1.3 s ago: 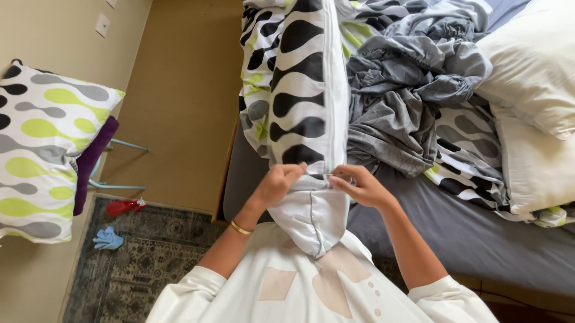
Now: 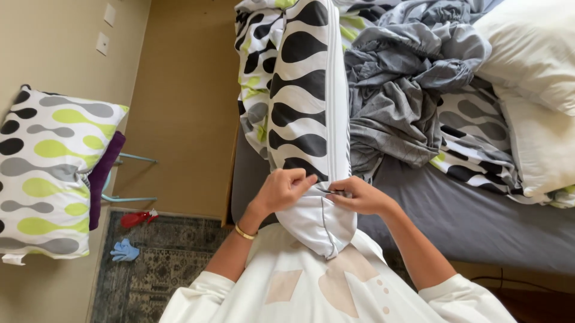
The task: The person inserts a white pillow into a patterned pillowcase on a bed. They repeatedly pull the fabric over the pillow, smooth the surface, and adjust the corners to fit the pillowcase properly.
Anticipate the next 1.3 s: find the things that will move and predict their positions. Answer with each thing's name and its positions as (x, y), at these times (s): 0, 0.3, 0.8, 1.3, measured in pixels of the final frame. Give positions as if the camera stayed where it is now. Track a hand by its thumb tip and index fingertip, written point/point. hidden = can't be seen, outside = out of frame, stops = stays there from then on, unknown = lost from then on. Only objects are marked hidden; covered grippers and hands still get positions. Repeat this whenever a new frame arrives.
white pillow: (312, 130) (310, 127) (313, 128) (299, 129)
black, grey and green patterned pillowcase: (309, 93) (307, 87) (308, 88) (292, 97)
left hand: (313, 179)/(293, 190) (284, 171)/(281, 166) (306, 169)/(311, 176) (286, 166)/(290, 163)
right hand: (332, 198)/(336, 205) (339, 168)/(335, 169) (372, 160)/(368, 156) (330, 165)/(327, 156)

